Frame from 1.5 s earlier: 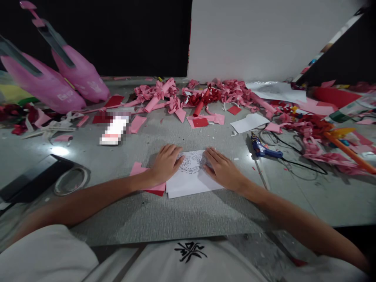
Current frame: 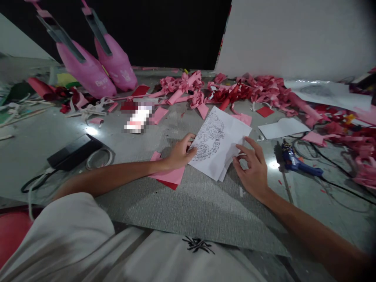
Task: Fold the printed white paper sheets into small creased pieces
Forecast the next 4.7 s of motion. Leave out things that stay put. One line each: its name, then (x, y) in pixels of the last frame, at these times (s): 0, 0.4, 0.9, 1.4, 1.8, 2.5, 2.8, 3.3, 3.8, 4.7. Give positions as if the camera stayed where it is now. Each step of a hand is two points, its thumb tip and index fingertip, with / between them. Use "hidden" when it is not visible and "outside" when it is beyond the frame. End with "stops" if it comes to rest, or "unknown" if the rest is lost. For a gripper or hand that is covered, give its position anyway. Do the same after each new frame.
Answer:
printed white paper sheet: (217, 143) (214, 145) (213, 156) (223, 147) (224, 147) (222, 142) (221, 164) (222, 181) (223, 176) (221, 181)
left hand: (199, 149)/(198, 144) (198, 148)/(200, 140) (201, 153)/(200, 144) (205, 151)/(205, 148) (208, 160)/(206, 157) (204, 144)/(198, 158) (210, 158)/(194, 164) (213, 167)/(193, 166) (211, 164)/(192, 165) (209, 157)/(197, 165)
right hand: (236, 158)/(236, 146) (226, 163)/(222, 148) (222, 168)/(214, 155) (229, 158)/(235, 143) (229, 157)/(226, 157) (224, 163)/(224, 155) (246, 146)/(264, 124) (211, 157)/(216, 164) (242, 129)/(239, 133) (226, 159)/(226, 166)

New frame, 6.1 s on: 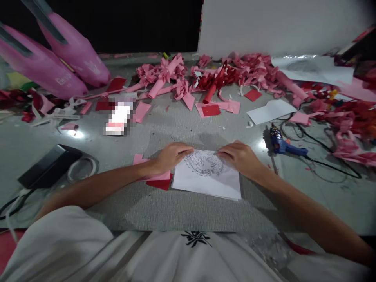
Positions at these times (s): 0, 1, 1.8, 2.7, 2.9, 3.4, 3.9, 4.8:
printed white paper sheet: (207, 172) (212, 138) (210, 140) (211, 154) (210, 155) (211, 156) (209, 157) (215, 148)
left hand: (194, 151)/(196, 154) (190, 141)/(188, 145) (190, 143)/(188, 147) (211, 153)/(217, 141) (211, 154)/(211, 137) (202, 164)/(192, 138) (203, 174)/(204, 149) (197, 154)/(203, 141)
right hand: (219, 153)/(218, 154) (228, 155)/(228, 149) (227, 154)/(230, 141) (209, 161)/(212, 136) (211, 159)/(214, 137) (216, 160)/(237, 136) (219, 156)/(217, 141) (232, 148)/(237, 156)

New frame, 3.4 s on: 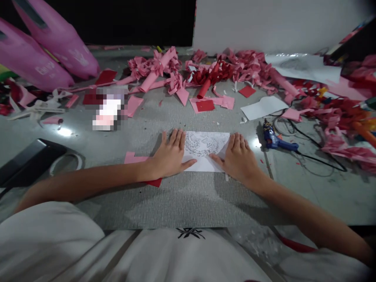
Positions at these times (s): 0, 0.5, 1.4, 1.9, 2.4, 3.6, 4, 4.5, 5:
printed white paper sheet: (204, 151) (202, 152) (209, 142) (208, 142) (198, 152) (198, 167) stops
left hand: (195, 160)/(186, 133) (197, 170)/(198, 144) (190, 149)/(197, 135) (169, 141)/(184, 118) (190, 148)/(197, 131) (195, 170)/(195, 144) (197, 172)/(202, 145) (198, 172)/(201, 144) unknown
right hand: (210, 155)/(231, 131) (213, 151)/(211, 136) (225, 142)/(230, 150) (245, 145)/(241, 144) (219, 174)/(213, 172) (217, 148)/(217, 131) (222, 147)/(219, 136) (204, 174)/(200, 142) (203, 173)/(200, 142)

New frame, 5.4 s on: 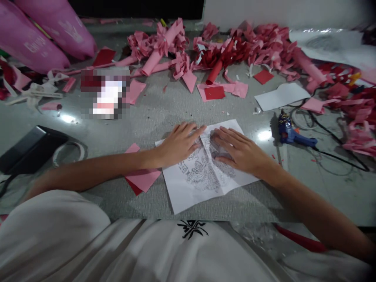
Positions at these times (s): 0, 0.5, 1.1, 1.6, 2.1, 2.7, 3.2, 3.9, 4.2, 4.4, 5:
printed white paper sheet: (209, 163) (207, 156) (219, 132) (220, 131) (219, 133) (219, 134) (218, 135) (210, 144) (208, 142) (209, 135) (223, 134)
left hand: (200, 144)/(206, 130) (199, 135)/(199, 136) (193, 138)/(195, 139) (190, 139)/(202, 134) (192, 141)/(203, 134) (192, 141)/(203, 134) (193, 137)/(201, 130) (167, 89)/(171, 88) (169, 100)/(172, 99) (169, 102)/(171, 101) (192, 126)/(196, 106)
right hand: (216, 157)/(212, 138) (217, 166)/(213, 159) (216, 152)/(206, 148) (192, 149)/(187, 149) (203, 152)/(197, 151) (232, 159)/(227, 161) (256, 165)/(253, 169) (236, 126)/(237, 128) (221, 139)/(227, 135) (228, 130)/(240, 142) (246, 139)/(247, 157)

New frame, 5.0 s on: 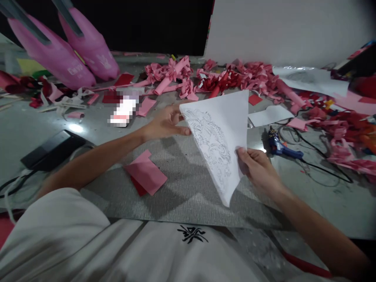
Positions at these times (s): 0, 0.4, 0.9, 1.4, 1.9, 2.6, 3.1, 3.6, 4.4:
printed white paper sheet: (219, 141) (205, 160) (207, 169) (205, 167) (205, 168) (205, 167) (208, 159) (207, 158) (207, 153)
left hand: (195, 133)/(198, 119) (194, 133)/(188, 124) (198, 160)/(205, 148) (198, 162)/(207, 146) (198, 161)/(207, 146) (198, 160)/(207, 146) (206, 167)/(208, 138) (205, 167)/(208, 139) unknown
right hand: (239, 147)/(241, 163) (249, 154)/(267, 172) (229, 166)/(228, 152) (214, 176)/(208, 143) (210, 175)/(208, 142) stops

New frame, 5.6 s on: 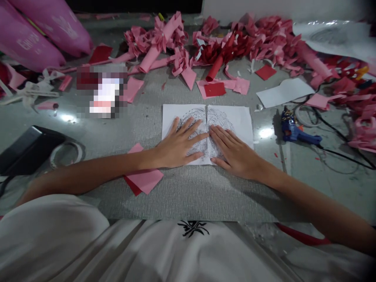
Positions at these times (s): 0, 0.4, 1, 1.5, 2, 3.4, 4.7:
printed white paper sheet: (207, 135) (208, 134) (208, 135) (209, 133) (210, 133) (210, 133) (224, 171)
left hand: (203, 155)/(210, 133) (203, 155)/(209, 133) (201, 154)/(209, 132) (201, 153)/(212, 141) (201, 153)/(212, 141) (202, 159)/(209, 151) (216, 155)/(213, 150)

